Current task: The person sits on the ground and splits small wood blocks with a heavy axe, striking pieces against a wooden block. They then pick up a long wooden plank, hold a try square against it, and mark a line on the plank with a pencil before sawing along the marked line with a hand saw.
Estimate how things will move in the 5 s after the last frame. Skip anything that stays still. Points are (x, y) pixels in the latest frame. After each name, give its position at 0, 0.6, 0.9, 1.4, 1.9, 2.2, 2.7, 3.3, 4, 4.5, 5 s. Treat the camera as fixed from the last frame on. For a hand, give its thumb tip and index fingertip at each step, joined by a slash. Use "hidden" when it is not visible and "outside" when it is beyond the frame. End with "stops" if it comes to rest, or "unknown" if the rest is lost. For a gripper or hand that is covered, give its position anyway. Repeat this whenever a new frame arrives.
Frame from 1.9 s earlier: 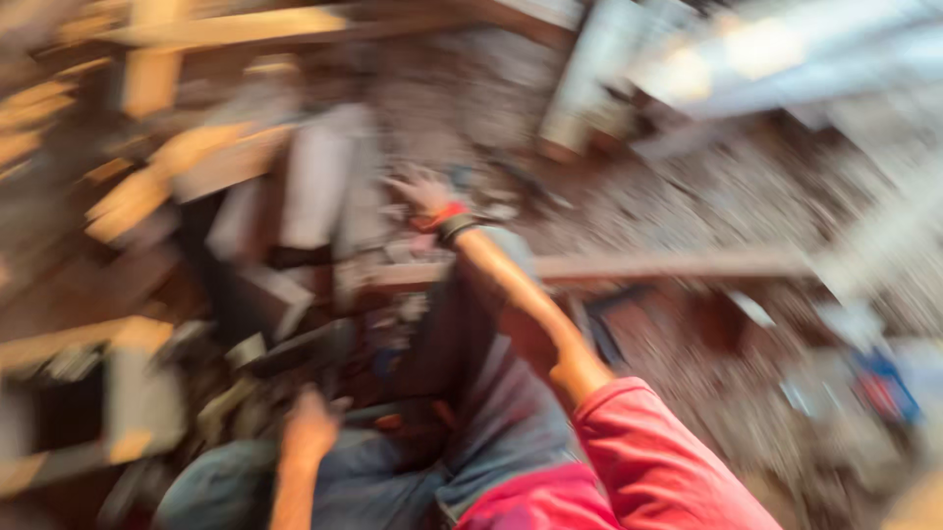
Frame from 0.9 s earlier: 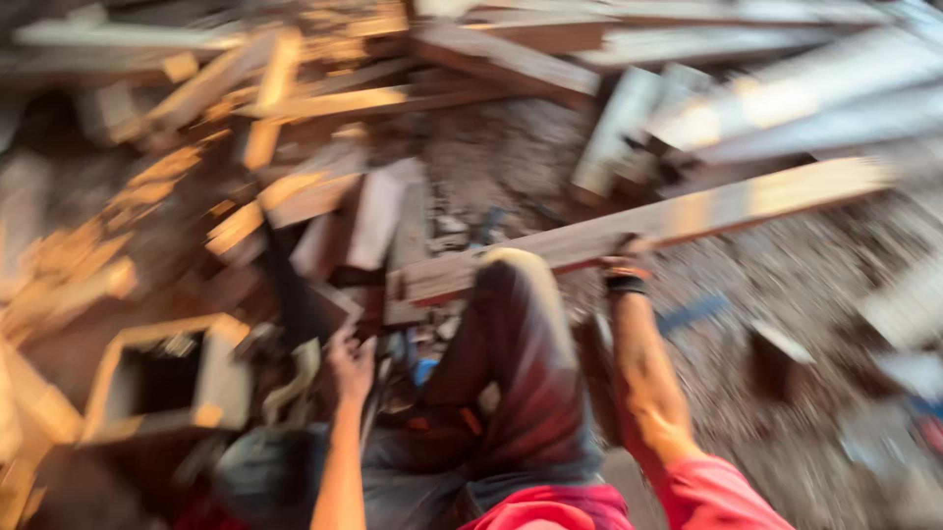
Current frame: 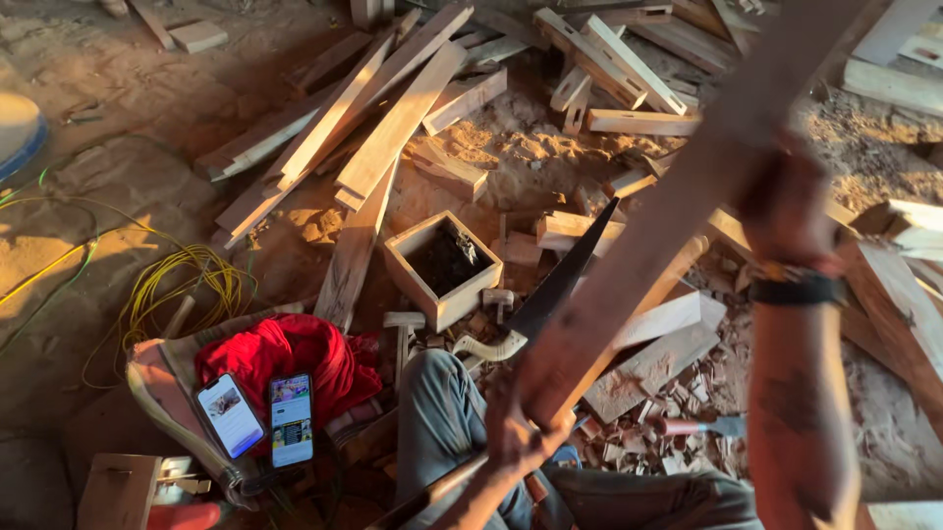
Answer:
reddish wooden plank: (700, 184) (421, 86) hidden hidden hidden hidden hidden hidden hidden hidden hidden
left hand: (566, 416)/(531, 355) (499, 259)/(490, 211) (554, 375)/(553, 337) (550, 464)/(560, 433) unknown
right hand: (777, 154)/(743, 124) (721, 474)/(743, 455) outside outside outside outside outside outside outside outside outside

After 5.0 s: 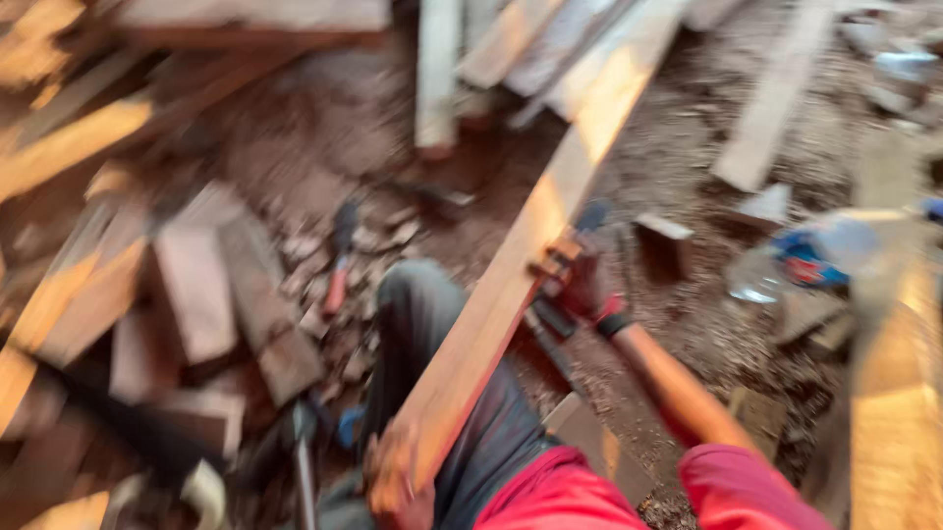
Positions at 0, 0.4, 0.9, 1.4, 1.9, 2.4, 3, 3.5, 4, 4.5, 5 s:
long pale wooden plank: (538, 236) (477, 197) (497, 189) (545, 195) (546, 191) (538, 233) (512, 248) (538, 231) (538, 231) (538, 231) (531, 240)
metal try square: (586, 224) (586, 224) (586, 224) (586, 224) (586, 224) (586, 224) (586, 224) (565, 252) (619, 255) (423, 255) (384, 292)
blue marking pen: hidden hidden hidden hidden hidden hidden hidden (320, 461) (327, 455) (301, 496) (320, 421)
left hand: (423, 458)/(410, 436) (344, 404)/(329, 393) (317, 425)/(310, 404) (359, 384)/(348, 371) (359, 377)/(343, 367) (308, 347)/(303, 332) (350, 391)/(348, 396) (296, 450)/(287, 448) (303, 444)/(294, 445) (289, 494)/(275, 484) (349, 408)/(329, 417)
right hand: (541, 281)/(537, 253) (488, 244)/(439, 222) (485, 249)/(438, 239) (524, 230)/(481, 213) (523, 228)/(478, 212) (521, 265)/(483, 235) (503, 299)/(478, 271) (549, 300)/(559, 277) (611, 303)/(618, 277) (486, 352)/(473, 320) (461, 355)/(433, 332)

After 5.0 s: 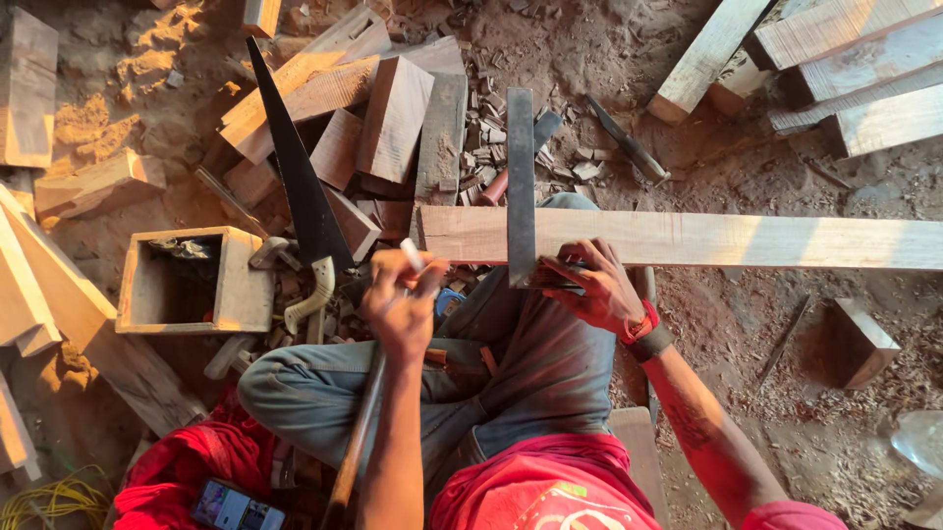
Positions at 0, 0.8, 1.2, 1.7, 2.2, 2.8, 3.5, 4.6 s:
long pale wooden plank: (693, 238) (703, 245) (707, 243) (722, 270) (698, 283) (707, 372) outside outside
metal try square: (520, 199) (532, 201) (684, 136) (552, 308) (534, 342) (563, 445) outside hidden
blue marking pen: (414, 259) (467, 262) (468, 214) (477, 252) (471, 265) (476, 363) outside hidden
left hand: (440, 265)/(422, 261) (482, 286)/(480, 263) (454, 241)/(471, 225) (460, 297)/(478, 266) (454, 324)/(470, 285) (456, 434)/(478, 390) outside unknown
right hand: (550, 294)/(542, 257) (555, 294)/(554, 256) (739, 245)/(740, 222) (614, 229)/(601, 217) (557, 296)/(556, 246) (581, 385)/(560, 326) outside outside

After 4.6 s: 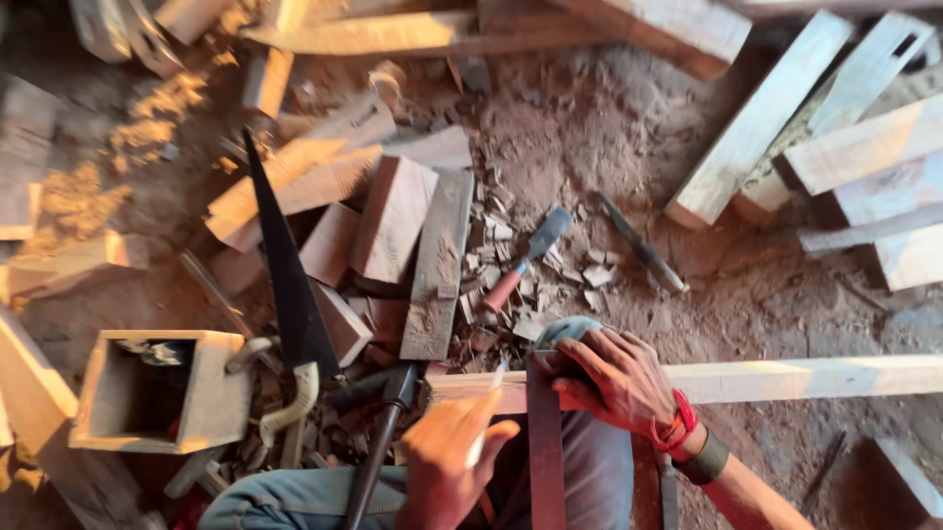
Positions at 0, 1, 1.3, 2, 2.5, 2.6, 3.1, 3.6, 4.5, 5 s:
long pale wooden plank: (715, 383) (656, 386) (649, 379) (644, 367) (628, 366) (631, 363) (638, 362) (655, 335) (642, 382) (697, 422)
metal try square: (545, 434) (506, 425) (505, 421) (503, 406) (500, 412) (500, 408) (501, 401) (404, 336) (259, 344) (304, 359)
blue marking pen: (486, 412) (437, 355) (434, 348) (436, 329) (474, 350) (480, 361) (469, 432) (412, 407) (402, 390) (396, 381)
left hand: (515, 425)/(496, 393) (445, 341)/(443, 338) (444, 331)/(438, 330) (446, 319)/(441, 319) (482, 345)/(477, 335) (491, 356)/(485, 347) (510, 437)/(488, 427) (431, 401)/(415, 385) (310, 369)/(288, 372) (381, 403)/(371, 393)
right hand: (559, 386)/(565, 340) (525, 359)/(528, 325) (517, 355)/(523, 326) (514, 344)/(521, 314) (504, 339)/(511, 312) (505, 338)/(511, 311) (508, 333)/(513, 305) (562, 294)/(580, 284) (582, 387)/(603, 371) (640, 440)/(634, 383)

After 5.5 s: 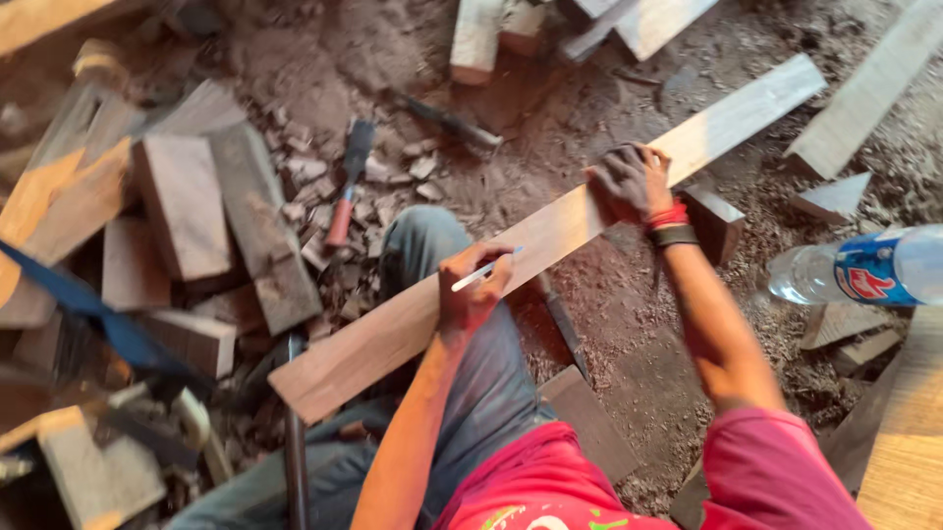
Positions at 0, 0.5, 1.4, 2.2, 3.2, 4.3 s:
long pale wooden plank: (567, 224) (562, 228) (562, 223) (555, 218) (515, 227) (505, 208)
metal try square: (140, 430) hidden hidden hidden hidden (44, 289)
blue marking pen: (479, 274) (519, 242) (526, 244) (171, 360) hidden hidden
left hand: (505, 255)/(507, 246) (543, 226)/(541, 224) (549, 235)/(546, 231) (204, 357)/(194, 369) (137, 404)/(132, 400) (68, 301)/(38, 308)
right hand: (588, 176)/(593, 157) (581, 177)/(587, 181) (576, 170)/(585, 176) (573, 177)/(580, 159) (521, 261)/(471, 240) (506, 223)/(487, 201)

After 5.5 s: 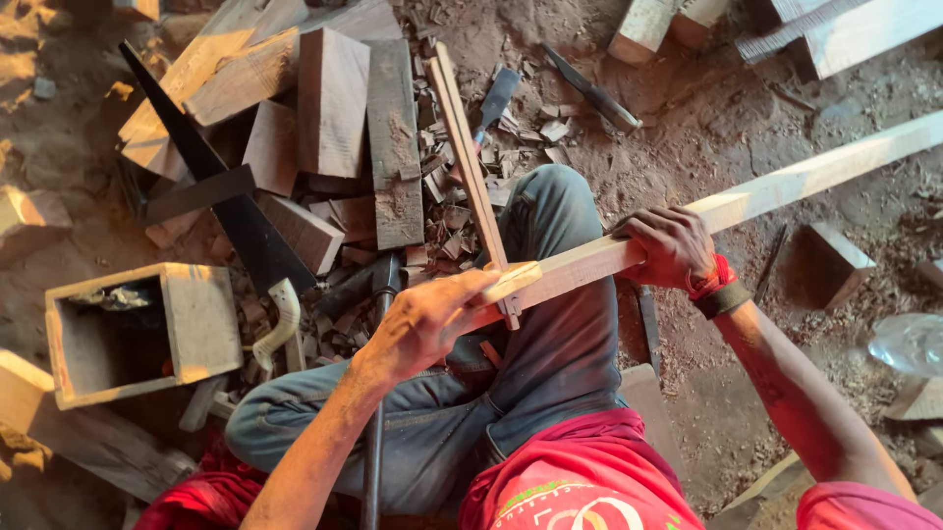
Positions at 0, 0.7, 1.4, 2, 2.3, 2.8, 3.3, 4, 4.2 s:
long pale wooden plank: (700, 218) (705, 225) (697, 224) (669, 223) (686, 224) (660, 245) (625, 174) stops
wooden marking gauge: (486, 243) (546, 229) (509, 236) (410, 292) (369, 321) (393, 327) (279, 263) (442, 236) (344, 227)
left hand: (477, 313)/(487, 274) (532, 310)/(582, 253) (518, 324)/(559, 261) (415, 364)/(443, 310) (407, 344)/(392, 317) (425, 314)/(383, 294) (319, 217)/(252, 230) (444, 175)/(397, 203) (350, 175)/(303, 208)
right hand: (619, 268)/(624, 236) (616, 277)/(623, 244) (608, 276)/(616, 245) (605, 275)/(606, 239) (628, 243)/(614, 221) (636, 217)/(650, 211) (565, 195)/(598, 164) (523, 183)/(529, 157) (509, 194)/(534, 166)

